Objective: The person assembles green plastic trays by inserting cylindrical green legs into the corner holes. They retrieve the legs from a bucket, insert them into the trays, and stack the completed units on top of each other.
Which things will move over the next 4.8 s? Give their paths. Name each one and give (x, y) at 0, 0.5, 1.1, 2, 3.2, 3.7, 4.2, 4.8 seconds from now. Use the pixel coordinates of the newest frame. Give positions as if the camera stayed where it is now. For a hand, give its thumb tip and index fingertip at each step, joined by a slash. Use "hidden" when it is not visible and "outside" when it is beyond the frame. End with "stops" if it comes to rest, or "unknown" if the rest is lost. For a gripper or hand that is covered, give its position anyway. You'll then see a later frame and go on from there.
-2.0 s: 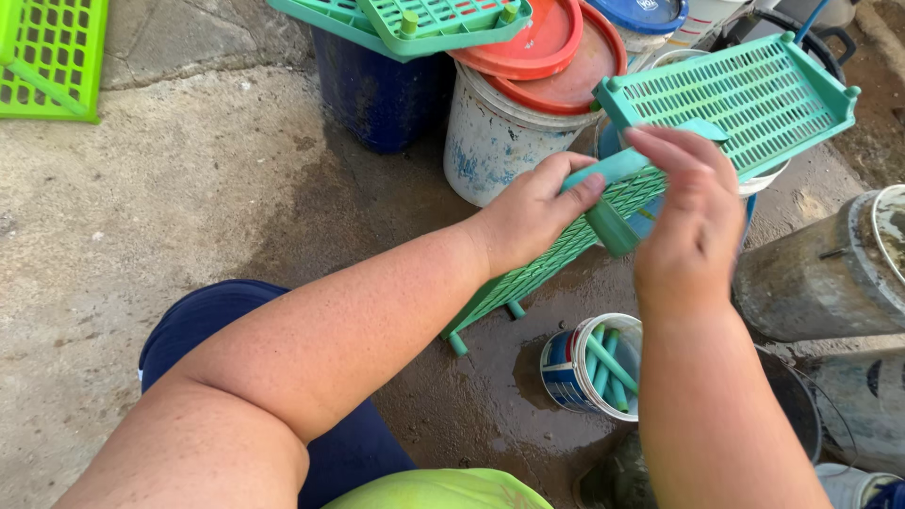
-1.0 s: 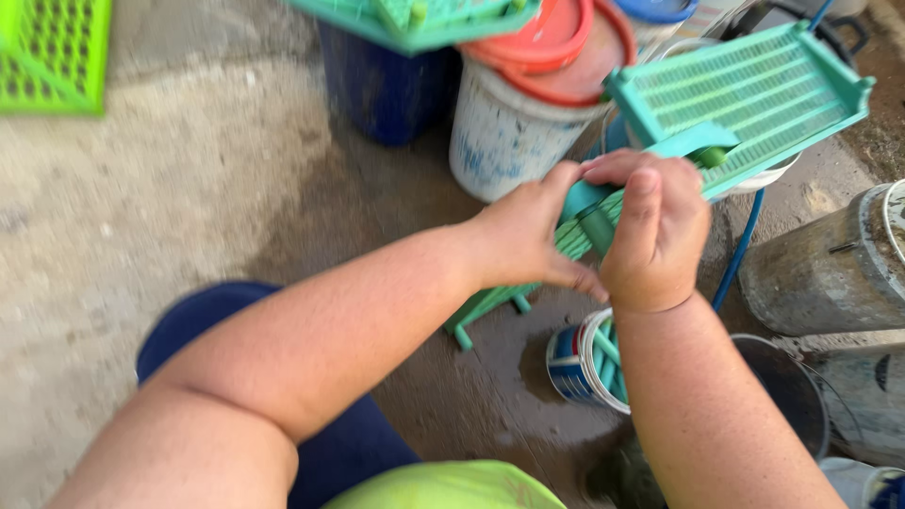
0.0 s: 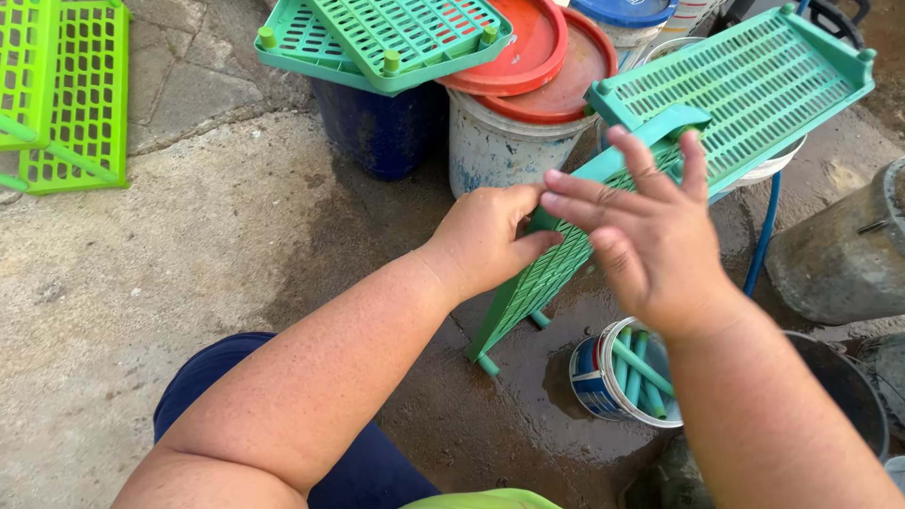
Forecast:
green slotted plastic tray: (549, 269) (605, 230) (605, 207) (536, 193) (536, 204) (549, 212) (605, 210) (618, 219)
short green tube leg: (586, 236) (597, 236) (518, 194) hidden (420, 205) (447, 195) (513, 195) (541, 200)
left hand: (557, 242)/(547, 210) (567, 246)/(591, 190) (515, 154)/(520, 152) (445, 174)/(449, 171) (441, 164)/(451, 157) (462, 168)/(473, 161) (514, 146)/(511, 151) (543, 155)/(555, 149)
right hand: (599, 223)/(548, 195) (730, 143)/(684, 128) (678, 337)/(671, 345) (647, 358)/(665, 352) (650, 375)/(642, 376) (650, 387)/(647, 390) (643, 395)/(649, 396) (632, 422)/(643, 417)

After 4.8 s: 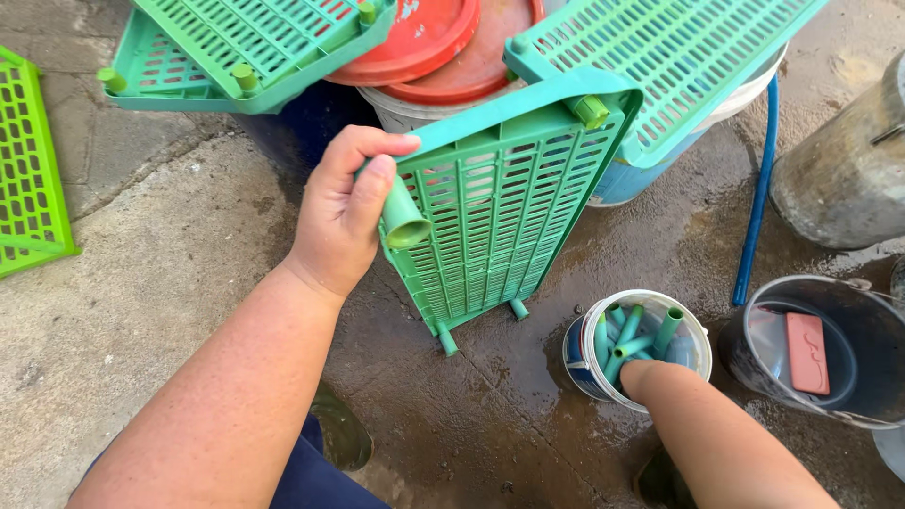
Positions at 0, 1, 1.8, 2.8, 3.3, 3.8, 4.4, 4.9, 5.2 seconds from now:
green slotted plastic tray: (495, 219) (362, 294) (342, 301) (362, 280) (523, 289) (471, 264) (450, 275) (478, 250) (491, 246)
short green tube leg: (402, 215) (415, 266) (416, 297) (462, 292) (690, 395) hidden hidden hidden hidden
short green tube leg: hidden (617, 189) (584, 184) (561, 157) hidden hidden hidden hidden hidden
small white and blue paint bucket: (636, 351) (636, 351) (636, 351) (636, 351) (636, 351) (636, 351) (679, 303) (695, 307) (695, 307)
left hand: (387, 165)/(406, 155) (416, 226)/(460, 175) (418, 253)/(468, 194) (459, 239)/(473, 178) (447, 245)/(453, 234) (364, 263)/(378, 261) (362, 305)/(367, 311) (406, 294)/(409, 318) (429, 288)/(398, 322)
right hand: (631, 407)/(644, 399) (690, 166)/(650, 180) (617, 131)/(591, 110) (632, 112)/(634, 122) (681, 190)/(701, 166) (672, 239)/(660, 240) (738, 322)/(751, 313) (794, 253)/(805, 254) (713, 312)/(726, 298)

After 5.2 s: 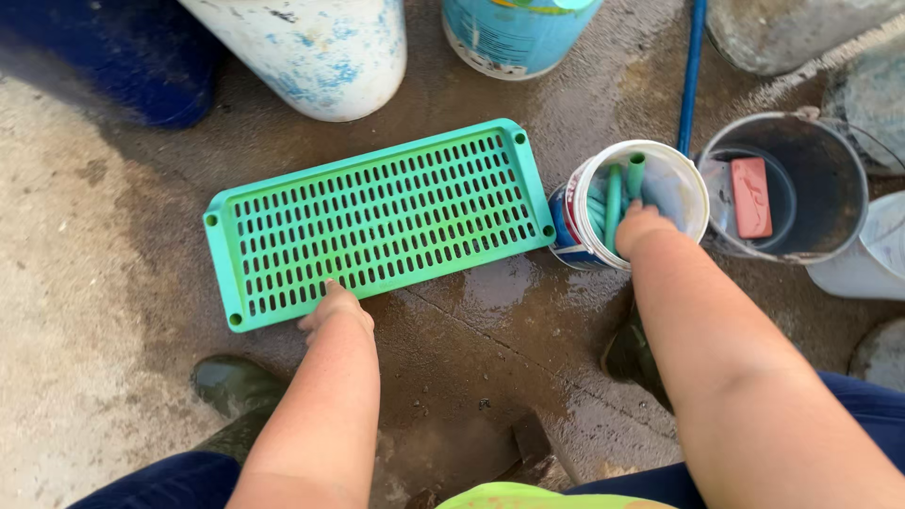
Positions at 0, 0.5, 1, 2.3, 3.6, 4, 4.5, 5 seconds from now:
green slotted plastic tray: (379, 223) (298, 247) stops
long green tube leg: (614, 205) (646, 176) (314, 211) (158, 220) (88, 233) stops
long green tube leg: hidden hidden hidden hidden (515, 137) (483, 162) (476, 149) (472, 149)
left hand: (326, 282)/(304, 327) (372, 243)/(363, 231) (335, 195)/(312, 162) (175, 205)/(174, 199) (357, 310)/(327, 240) stops
right hand: (623, 220)/(632, 201) (662, 192)/(648, 181) (432, 273)/(418, 202) (634, 199)/(646, 201) (562, 107)/(573, 98) (530, 147)/(534, 135) (522, 114)/(544, 96) (518, 113)/(545, 99)

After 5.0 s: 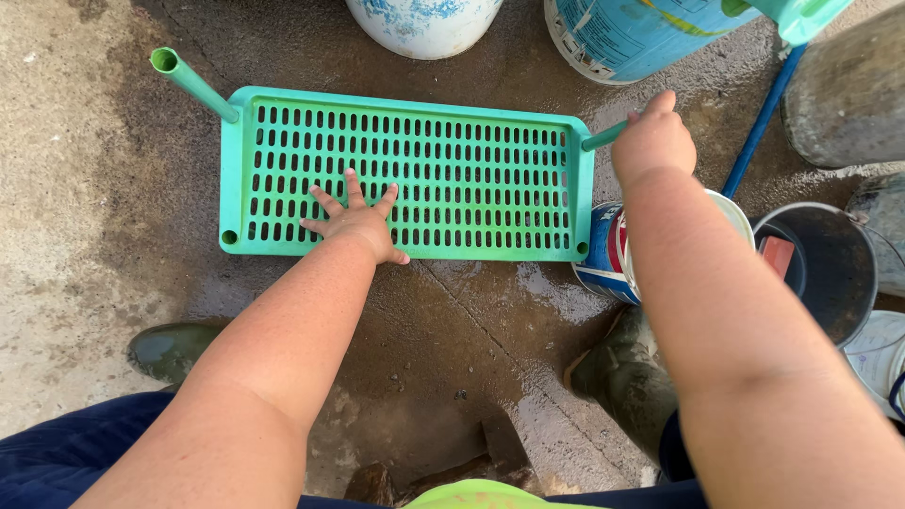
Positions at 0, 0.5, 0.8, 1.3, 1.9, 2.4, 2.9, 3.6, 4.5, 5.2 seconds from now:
long green tube leg: (607, 136) (631, 112) stops
long green tube leg: hidden hidden hidden (713, 175) (597, 229) (676, 248) (608, 222) (602, 227) stops
right hand: (628, 117)/(657, 112) (684, 221)/(684, 231) (649, 237)/(657, 235) (743, 212)/(744, 172) (640, 255)/(650, 242) (717, 259)/(725, 237) (628, 256)/(621, 223) (617, 241)/(609, 226) (707, 185)/(702, 182) (754, 216)/(738, 191)

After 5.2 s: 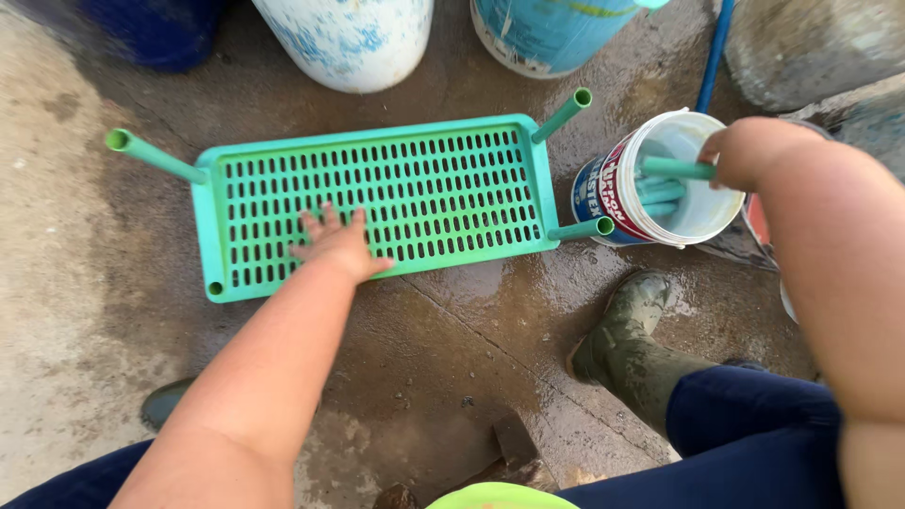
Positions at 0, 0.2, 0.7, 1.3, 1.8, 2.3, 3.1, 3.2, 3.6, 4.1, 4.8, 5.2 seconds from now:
green slotted plastic tray: hidden hidden hidden hidden hidden hidden outside outside outside outside (437, 28) (437, 128)
long green tube leg: (679, 168) (645, 148) (313, 203) (241, 259) (252, 261) (218, 280) hidden hidden hidden (206, 305) stops
left hand: (396, 266)/(364, 205) (500, 233)/(473, 161) (306, 189)/(292, 176) (231, 249)/(212, 242) (249, 254)/(233, 245) (222, 269)/(203, 258) outside outside outside outside outside/(38, 223) outside
right hand: (717, 192)/(699, 169) (673, 178)/(660, 142) (553, 244)/(548, 208) (585, 208)/(584, 184) (581, 223)/(581, 200) (560, 248)/(555, 226) (586, 282)/(571, 245) (581, 269)/(564, 239) (565, 272)/(552, 244) (572, 257)/(567, 223) (637, 140)/outside (729, 66)/(780, 72)

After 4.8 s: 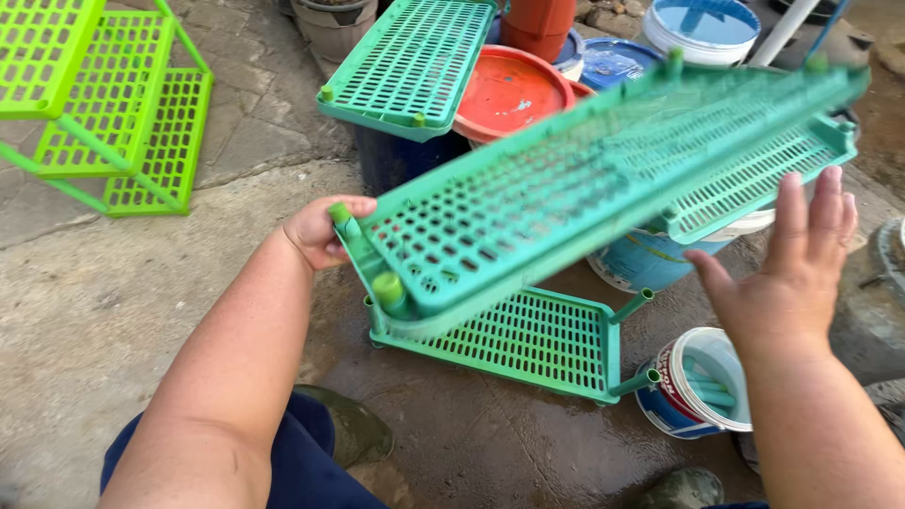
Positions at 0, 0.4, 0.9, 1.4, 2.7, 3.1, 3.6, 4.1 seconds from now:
green slotted plastic tray: (594, 191) (588, 217) (586, 149) (468, 119) (589, 311) (574, 313) (532, 273) (528, 285)
left hand: (368, 204)/(385, 222) (357, 153)/(388, 191) (458, 185)/(435, 122) (362, 171)/(374, 162) (395, 257)/(399, 290) (384, 247)/(394, 259) (371, 248)/(378, 255) (398, 268)/(392, 268)
right hand: (692, 260)/(784, 182) (730, 224)/(751, 228) (766, 213)/(774, 215) (804, 207)/(884, 174) (720, 343)/(716, 345) (724, 344)/(719, 347) (704, 316)/(693, 294) (692, 338)/(698, 306)

